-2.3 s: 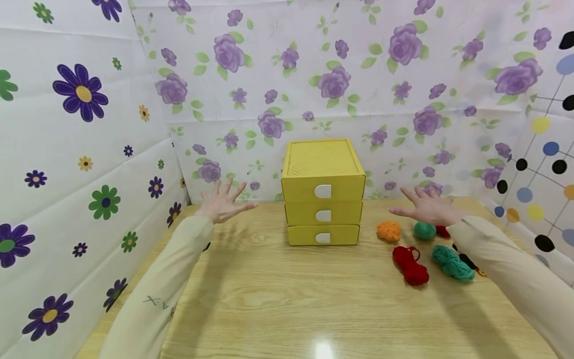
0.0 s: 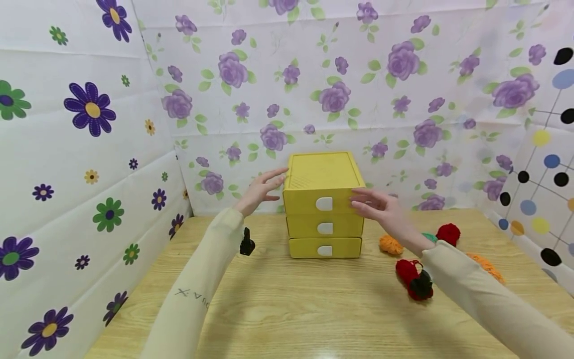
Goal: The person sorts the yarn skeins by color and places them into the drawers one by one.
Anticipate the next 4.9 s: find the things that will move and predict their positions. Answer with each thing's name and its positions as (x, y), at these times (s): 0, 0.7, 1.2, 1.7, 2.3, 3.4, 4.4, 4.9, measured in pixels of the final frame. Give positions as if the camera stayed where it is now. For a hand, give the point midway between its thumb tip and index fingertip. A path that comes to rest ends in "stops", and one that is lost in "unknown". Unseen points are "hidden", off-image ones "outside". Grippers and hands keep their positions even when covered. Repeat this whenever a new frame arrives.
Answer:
yellow plastic drawer with white tab: (325, 202) (325, 202) (325, 202) (325, 203) (325, 204) (326, 211) (327, 221) (328, 224)
right hand: (350, 198) (335, 202) (330, 203) (329, 202) (329, 202) (331, 210) (333, 218) (334, 222)

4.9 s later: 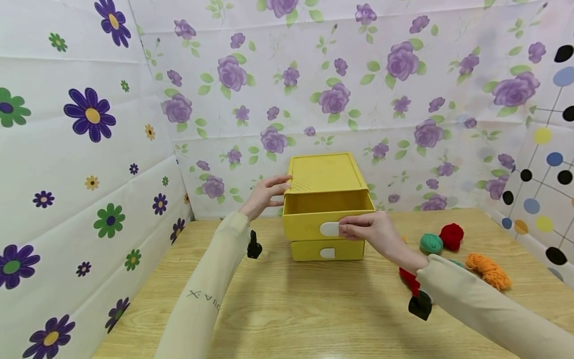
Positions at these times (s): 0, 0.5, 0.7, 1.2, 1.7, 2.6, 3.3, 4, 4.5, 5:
small round orange yarn ball: (392, 248) (392, 248) (392, 248) (392, 248) (392, 248) (392, 248) (392, 248) (393, 245) (393, 237) (395, 230)
right hand: (336, 224) (346, 224) (358, 218) (391, 189) (394, 196) (390, 225) (388, 237) (387, 241) (388, 233) (389, 225)

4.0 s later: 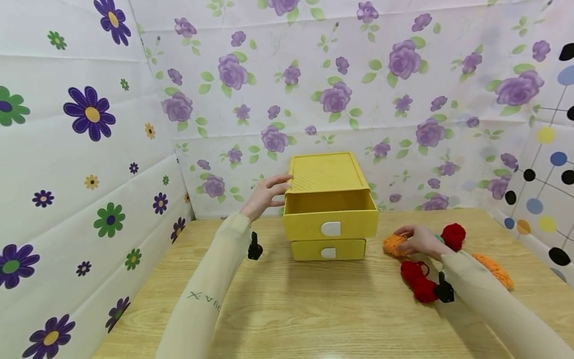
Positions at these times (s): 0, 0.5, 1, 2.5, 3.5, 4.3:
small round orange yarn ball: (396, 245) (395, 238) (397, 230) (389, 186) (340, 187) (310, 209)
right hand: (388, 240) (389, 233) (390, 225) (383, 182) (335, 183) (306, 190)

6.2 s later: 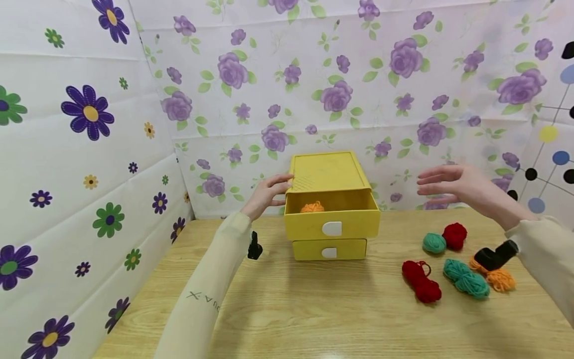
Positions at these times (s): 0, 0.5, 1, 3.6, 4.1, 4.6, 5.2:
long orange yarn skein: (492, 273) (492, 273) (492, 273) hidden (478, 240) (459, 226) (435, 210)
right hand: (414, 181) (441, 196) (459, 218) unknown

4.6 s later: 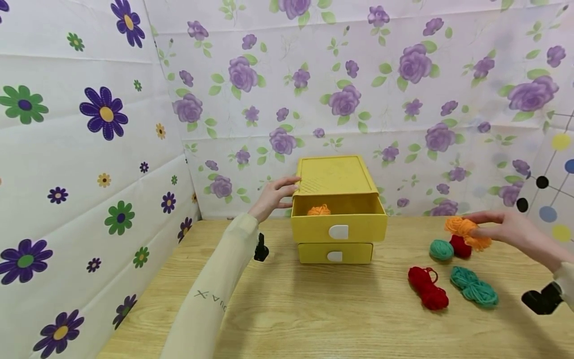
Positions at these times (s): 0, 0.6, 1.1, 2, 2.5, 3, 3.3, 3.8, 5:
long orange yarn skein: (468, 232) (444, 215) (425, 201) (376, 190) (358, 199) (358, 208) (359, 213) (359, 213) hidden
right hand: (457, 222) (435, 207) (417, 193) (369, 183) (350, 192) (348, 190) (348, 187) (353, 185) (349, 224)

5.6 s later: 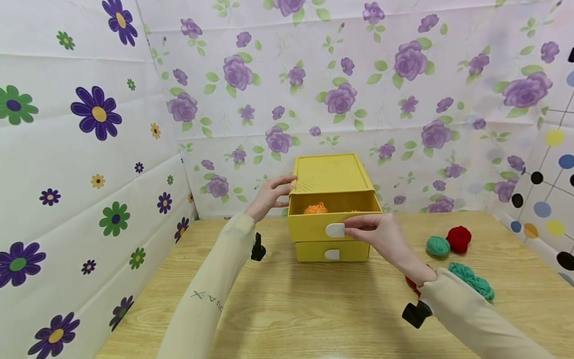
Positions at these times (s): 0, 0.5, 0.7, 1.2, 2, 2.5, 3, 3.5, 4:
yellow plastic drawer with white tab: (335, 227) (334, 227) (334, 222) (333, 212) (332, 206) stops
right hand: (340, 226) (339, 224) (338, 221) (336, 211) (334, 205) (339, 212) (340, 227) (337, 229) (335, 228)

